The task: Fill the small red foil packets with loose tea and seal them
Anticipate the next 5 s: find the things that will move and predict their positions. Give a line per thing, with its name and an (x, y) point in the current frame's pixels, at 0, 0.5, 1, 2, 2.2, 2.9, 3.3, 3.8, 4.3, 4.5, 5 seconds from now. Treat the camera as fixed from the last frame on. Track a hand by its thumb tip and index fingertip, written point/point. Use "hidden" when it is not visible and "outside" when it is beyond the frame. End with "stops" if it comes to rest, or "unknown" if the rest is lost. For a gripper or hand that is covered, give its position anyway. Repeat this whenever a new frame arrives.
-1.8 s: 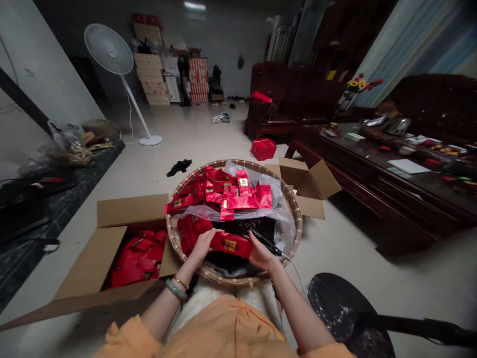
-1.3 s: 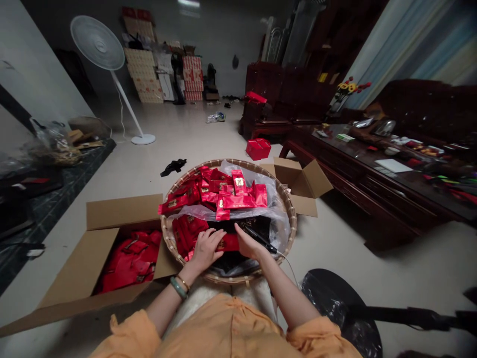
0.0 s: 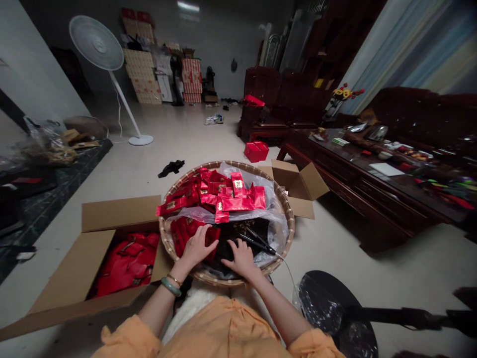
red foil tea packet: (212, 236) (208, 230) (208, 234) (217, 238) (224, 237) (229, 235) (230, 236) (227, 237) (223, 236) (223, 235) (227, 236)
handful of loose tea leaves: hidden hidden (236, 243) (241, 234) (244, 225) (240, 224) (235, 229) hidden hidden hidden hidden
left hand: (214, 240)/(212, 226) (209, 217)/(211, 218) (211, 228)/(209, 228) (213, 236)/(219, 237) (227, 240)/(230, 241) (231, 238)/(233, 238) (231, 239)/(233, 239) (224, 235)/(226, 234) (220, 237)/(221, 239) (219, 238)/(221, 239) (225, 239)/(228, 240)
right hand: (224, 261)/(228, 241) (225, 258)/(227, 243) (238, 229)/(235, 232) (245, 225)/(241, 224) (251, 215)/(244, 217) (249, 215)/(240, 215) (247, 216)/(237, 217) (237, 240)/(233, 235) (231, 248)/(231, 239) (234, 246)/(232, 242) (239, 231)/(236, 225)

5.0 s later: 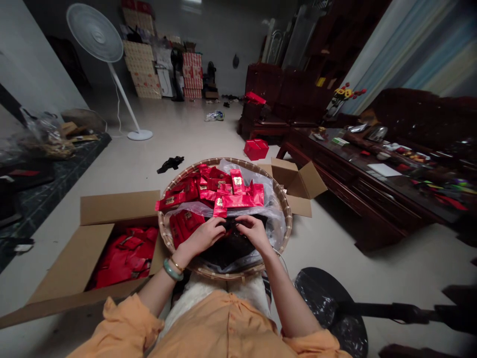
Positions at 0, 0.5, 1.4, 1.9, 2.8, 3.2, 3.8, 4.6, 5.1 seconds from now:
red foil tea packet: (225, 231) (224, 230) (224, 235) (224, 237) (223, 229) (219, 229) (223, 246) (223, 235) (227, 241)
left hand: (224, 234)/(226, 235) (221, 233)/(224, 235) (220, 234)/(223, 234) (221, 222)/(223, 220) (218, 233)/(227, 223) (223, 230)/(222, 222) (226, 226)/(227, 236) (228, 248)/(227, 236) (224, 253)/(226, 246)
right hand: (237, 226)/(235, 220) (240, 226)/(235, 222) (230, 237)/(227, 224) (228, 225)/(228, 226) (229, 222)/(230, 227) (238, 223)/(239, 224) (229, 226)/(233, 233) (235, 225)/(230, 228) (235, 240)/(232, 247)

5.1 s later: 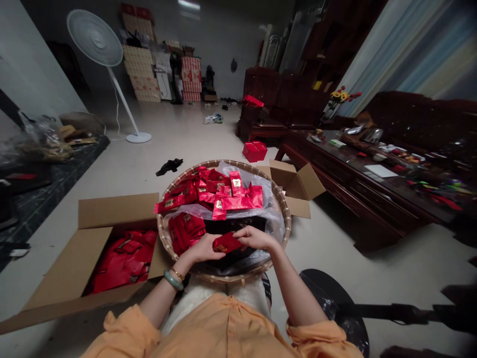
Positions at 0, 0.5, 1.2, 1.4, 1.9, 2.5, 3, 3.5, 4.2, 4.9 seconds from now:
red foil tea packet: (227, 244) (226, 243) (216, 236) (217, 236) (221, 249) (221, 250) (217, 247) (220, 253) stops
black handheld heat sealer: (263, 244) (263, 244) (263, 244) (263, 244) (263, 244) (263, 244) (251, 233) (239, 233) (241, 228) (241, 233)
left hand: (224, 255)/(225, 248) (223, 255)/(223, 250) (222, 247)/(220, 238) (223, 244)/(222, 236) (223, 232)/(229, 242) (230, 239)/(230, 241) (227, 242)/(224, 238) (231, 243)/(231, 242) (218, 229)/(230, 241) (221, 229)/(232, 244)
right hand: (235, 242)/(232, 249) (231, 244)/(229, 242) (238, 232)/(234, 232) (237, 232)/(231, 223) (224, 226)/(225, 231) (234, 221)/(232, 229) (246, 238)/(249, 226) (232, 235)/(230, 229) (235, 230)/(233, 226) (233, 235)/(231, 228)

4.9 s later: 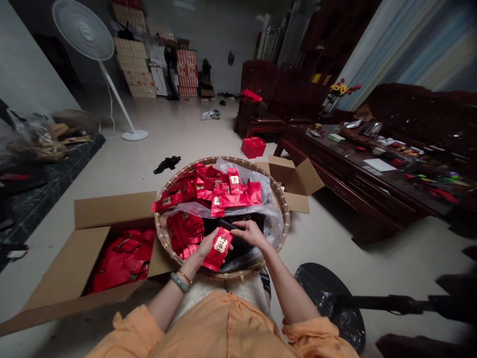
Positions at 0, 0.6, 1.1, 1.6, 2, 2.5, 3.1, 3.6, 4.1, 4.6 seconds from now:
red foil tea packet: (218, 249) (218, 249) (216, 245) (221, 255) (221, 256) (200, 197) hidden hidden hidden hidden
black handheld heat sealer: (238, 230) (239, 231) (251, 234) hidden hidden hidden (248, 240) stops
translucent plastic bag: (269, 206) (269, 206) (269, 206) (269, 206) (269, 206) (269, 206) (246, 215) (240, 215) (237, 205) (231, 202)
left hand: (219, 227)/(231, 241) (220, 227)/(231, 241) (215, 226)/(227, 241) (222, 232)/(233, 247) (222, 234)/(233, 248) (193, 186)/(202, 186) (206, 230)/(204, 226) (199, 211)/(200, 213) (201, 188)/(202, 188) (187, 192)/(189, 194)
right hand: (231, 232)/(229, 225) (231, 232)/(229, 228) (246, 240)/(246, 232) (229, 225)/(229, 230) (225, 223)/(230, 233) (240, 230)/(235, 234) (211, 228)/(212, 228) (214, 222)/(212, 217) (242, 218)/(241, 211) (234, 212)/(232, 212)

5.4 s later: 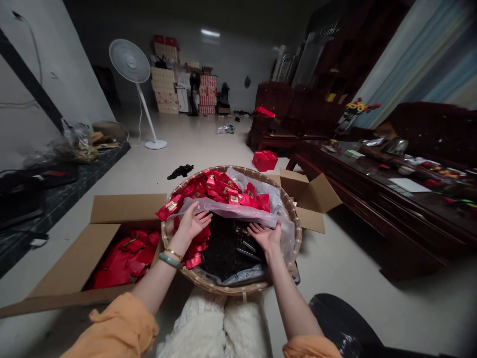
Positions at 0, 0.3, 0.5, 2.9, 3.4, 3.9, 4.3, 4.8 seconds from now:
translucent plastic bag: (238, 210) (236, 204) (237, 197) (246, 191) (244, 190) (243, 191) (235, 190) (235, 190)
left hand: (198, 205)/(201, 205) (204, 203)/(204, 203) (208, 201)/(207, 200) (230, 166)/(235, 176) (222, 166)/(230, 177) (224, 179)/(229, 186) (212, 223)/(216, 216) (191, 236)/(190, 227)
right hand: (276, 221)/(262, 220) (262, 210)/(262, 208) (266, 204)/(268, 199) (235, 203)/(234, 201) (223, 200)/(222, 199) (234, 224)/(232, 214) (257, 260)/(253, 241) (261, 258)/(264, 241)

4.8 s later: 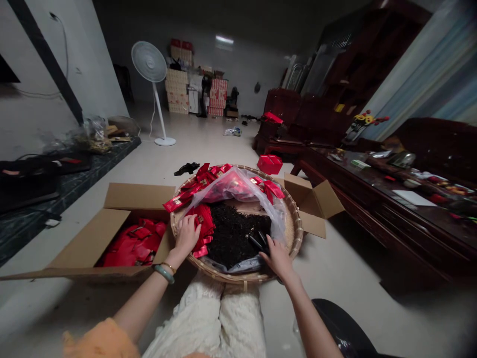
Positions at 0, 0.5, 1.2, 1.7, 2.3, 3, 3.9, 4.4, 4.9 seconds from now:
red foil tea packet: hidden hidden (195, 222) (210, 223) (227, 238) (229, 243) (231, 244) (230, 243) (229, 240)
left hand: (199, 224)/(198, 216) (195, 224)/(192, 218) (198, 227)/(191, 215) (213, 221)/(210, 222) (220, 235)/(219, 230) (224, 242)/(222, 242) (224, 245)/(224, 245) (223, 244)/(223, 243) (221, 239)/(220, 237)
right hand: (263, 252)/(267, 236) (235, 252)/(234, 243) (231, 253)/(228, 248) (230, 246)/(232, 236) (247, 237)/(246, 231) (241, 239)/(247, 227) (245, 240)/(246, 230) (243, 241)/(241, 239) (245, 236)/(244, 242)

